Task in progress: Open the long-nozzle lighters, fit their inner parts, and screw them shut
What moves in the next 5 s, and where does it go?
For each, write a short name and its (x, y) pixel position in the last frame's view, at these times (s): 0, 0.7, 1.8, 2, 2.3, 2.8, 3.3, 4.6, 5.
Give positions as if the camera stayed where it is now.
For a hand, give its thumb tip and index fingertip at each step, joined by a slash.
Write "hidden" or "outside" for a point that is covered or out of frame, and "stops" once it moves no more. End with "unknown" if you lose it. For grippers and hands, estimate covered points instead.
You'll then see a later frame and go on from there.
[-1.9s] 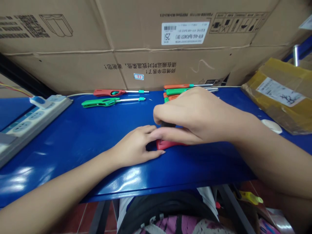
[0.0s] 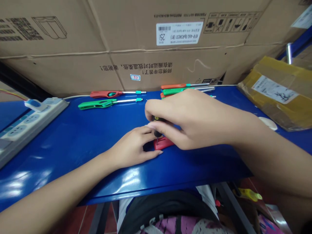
red long-nozzle lighter: (166, 143) (163, 143) (157, 147) (158, 148) (159, 146) (166, 143) (176, 140) (171, 142) (161, 147)
black and yellow screwdriver: (158, 127) (159, 119) hidden hidden hidden (152, 137) (158, 120) (162, 129) (182, 106)
left hand: (161, 151)/(162, 142) (160, 151)/(163, 141) (160, 149)/(160, 146) (160, 149)/(163, 143) (160, 150)/(159, 146) (159, 149)/(159, 147) (160, 152)/(162, 141) (159, 151)/(162, 141) (135, 152)/(139, 143)
right hand: (151, 123)/(153, 121) (150, 121)/(156, 115) (148, 129)/(143, 122) (140, 129)/(145, 121) (154, 131)/(148, 124) (146, 144)/(148, 133) (141, 123)/(156, 116) (158, 128)/(155, 126) (179, 110)/(184, 104)

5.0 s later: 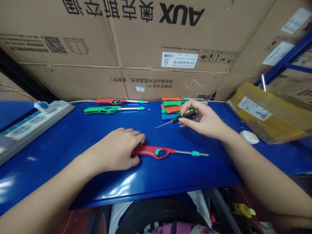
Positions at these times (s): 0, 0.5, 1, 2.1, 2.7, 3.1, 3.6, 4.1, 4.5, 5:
red long-nozzle lighter: (161, 152) (163, 147) (157, 126) (161, 135) (159, 138) (160, 137) (162, 132) (173, 107) (187, 108) (184, 113)
black and yellow screwdriver: (181, 117) (175, 128) (170, 129) (170, 129) (170, 129) (170, 129) (172, 129) (174, 128) stops
left hand: (137, 156)/(141, 148) (150, 149)/(145, 148) (145, 134)/(135, 136) (155, 143)/(143, 148) (153, 144)/(144, 147) (154, 143)/(146, 145) (156, 137)/(157, 132) (163, 111)/(164, 107) (180, 110)/(182, 105) (175, 116)/(175, 112)
right hand: (179, 120)/(183, 115) (177, 131)/(175, 130) (190, 124)/(189, 127) (175, 135)/(174, 134) (175, 136)/(172, 135) (174, 136)/(173, 137) (175, 131)/(174, 130) (176, 130)/(174, 125) (179, 130)/(178, 129) (180, 130)/(179, 128)

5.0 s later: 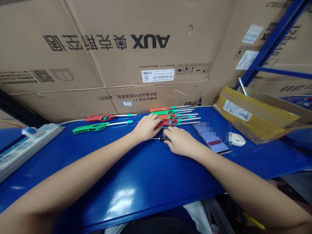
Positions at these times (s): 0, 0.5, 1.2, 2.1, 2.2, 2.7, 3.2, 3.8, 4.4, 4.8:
black and yellow screwdriver: (163, 138) (168, 134) (170, 134) (169, 134) (169, 135) (169, 134) (154, 136) stops
green lighter body shell: (90, 128) (90, 128) (90, 128) (112, 140) (110, 145) (138, 169) (140, 162) (143, 164) (145, 165) (146, 158)
green lighter cover shell: hidden hidden hidden hidden hidden hidden (140, 157) (145, 153) (146, 154) (147, 146)
metal lighter nozzle with wires: (120, 124) (120, 124) (120, 124) (132, 140) (136, 147) (174, 169) hidden hidden hidden hidden
left hand: (162, 126)/(162, 122) (157, 128)/(157, 123) (150, 126)/(150, 122) (117, 142)/(122, 143) (121, 148)/(126, 149) (138, 179)/(149, 153) (143, 167)/(143, 159) (141, 166)/(142, 156) (143, 169)/(139, 162) (141, 161)/(136, 159)
right hand: (167, 141)/(166, 138) (172, 137)/(171, 134) (175, 137)/(173, 132) (175, 137)/(171, 134) (175, 137)/(171, 134) (168, 135)/(168, 133) (156, 157)/(156, 158) (153, 155)/(157, 156) (156, 157)/(159, 155) (158, 145)/(163, 145)

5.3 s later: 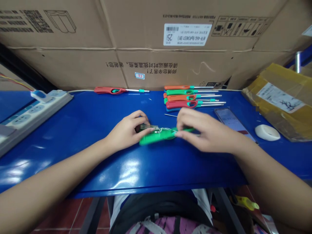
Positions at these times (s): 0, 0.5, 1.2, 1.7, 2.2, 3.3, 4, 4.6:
green lighter body shell: (146, 127) (160, 134) (159, 131) (160, 126) (158, 124) (158, 122) (155, 123) (158, 122)
green lighter cover shell: (161, 136) (162, 149) (162, 149) (162, 149) (162, 149) (160, 145) stops
metal lighter nozzle with wires: hidden hidden hidden hidden hidden (177, 133) (187, 135) (182, 135)
clear lighter gas tank: (150, 128) (153, 129) (150, 133) (157, 137) (157, 136) (158, 129) stops
teal lighter trigger: hidden hidden (166, 135) (171, 126) (170, 129) (170, 126) (173, 126) (173, 126)
left hand: (154, 130)/(150, 128) (155, 130)/(154, 129) (154, 136)/(154, 133) (154, 137)/(159, 132) (154, 134)/(158, 129) (155, 153)/(156, 142) (147, 125)/(148, 125) (155, 138)/(158, 135)
right hand: (177, 134)/(182, 135) (166, 134)/(166, 130) (169, 143)/(172, 141) (172, 131)/(171, 127) (172, 129)/(169, 127) (177, 132)/(178, 133) (189, 139)/(194, 136) (183, 139)/(187, 136)

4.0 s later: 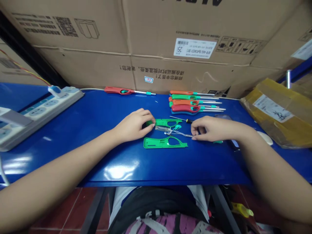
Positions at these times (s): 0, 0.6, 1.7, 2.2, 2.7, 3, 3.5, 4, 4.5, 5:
metal lighter nozzle with wires: (191, 136) (187, 135) (185, 138) (188, 141) (187, 139) (187, 139) (187, 137) (187, 138) (184, 143) (183, 146)
left hand: (155, 124)/(155, 125) (163, 136)/(165, 133) (166, 134)/(167, 131) (166, 138)/(168, 136) (165, 136)/(169, 134) (165, 137)/(169, 135) (165, 137)/(168, 135) (164, 137)/(168, 135) (163, 137)/(166, 135) (163, 137)/(164, 137)
right hand: (193, 140)/(197, 138) (189, 138)/(191, 136) (191, 141)/(188, 142) (193, 143)/(189, 145) (193, 140)/(188, 142) (193, 141)/(188, 143) (191, 138)/(185, 141) (190, 138)/(185, 140) (191, 144)/(189, 147) (189, 149)/(188, 151)

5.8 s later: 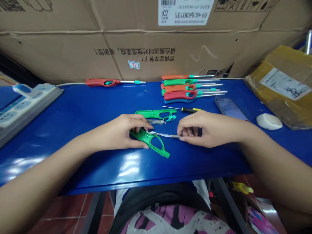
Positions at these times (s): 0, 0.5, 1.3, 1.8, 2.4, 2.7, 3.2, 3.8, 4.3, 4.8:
green lighter cover shell: (150, 140) (151, 136) (153, 134) stops
metal lighter nozzle with wires: (177, 136) (175, 140) (179, 136) (176, 136) (175, 133) (174, 133) (184, 130) (172, 133) (175, 131) (171, 133)
left hand: (149, 148)/(155, 131) (152, 141)/(153, 131) (155, 139)/(151, 130) (154, 140)/(150, 129) (156, 139)/(150, 129) (156, 139)/(150, 129) (156, 138)/(151, 129) (155, 138)/(153, 128) (156, 137)/(153, 127) (151, 130)/(156, 130)
right hand: (185, 139)/(183, 142) (182, 142)/(180, 145) (185, 138)/(187, 142) (182, 136)/(180, 140) (183, 133)/(187, 138) (185, 132)/(186, 138) (179, 134)/(174, 132) (176, 131)/(174, 137) (178, 130)/(175, 133) (175, 132)/(171, 135)

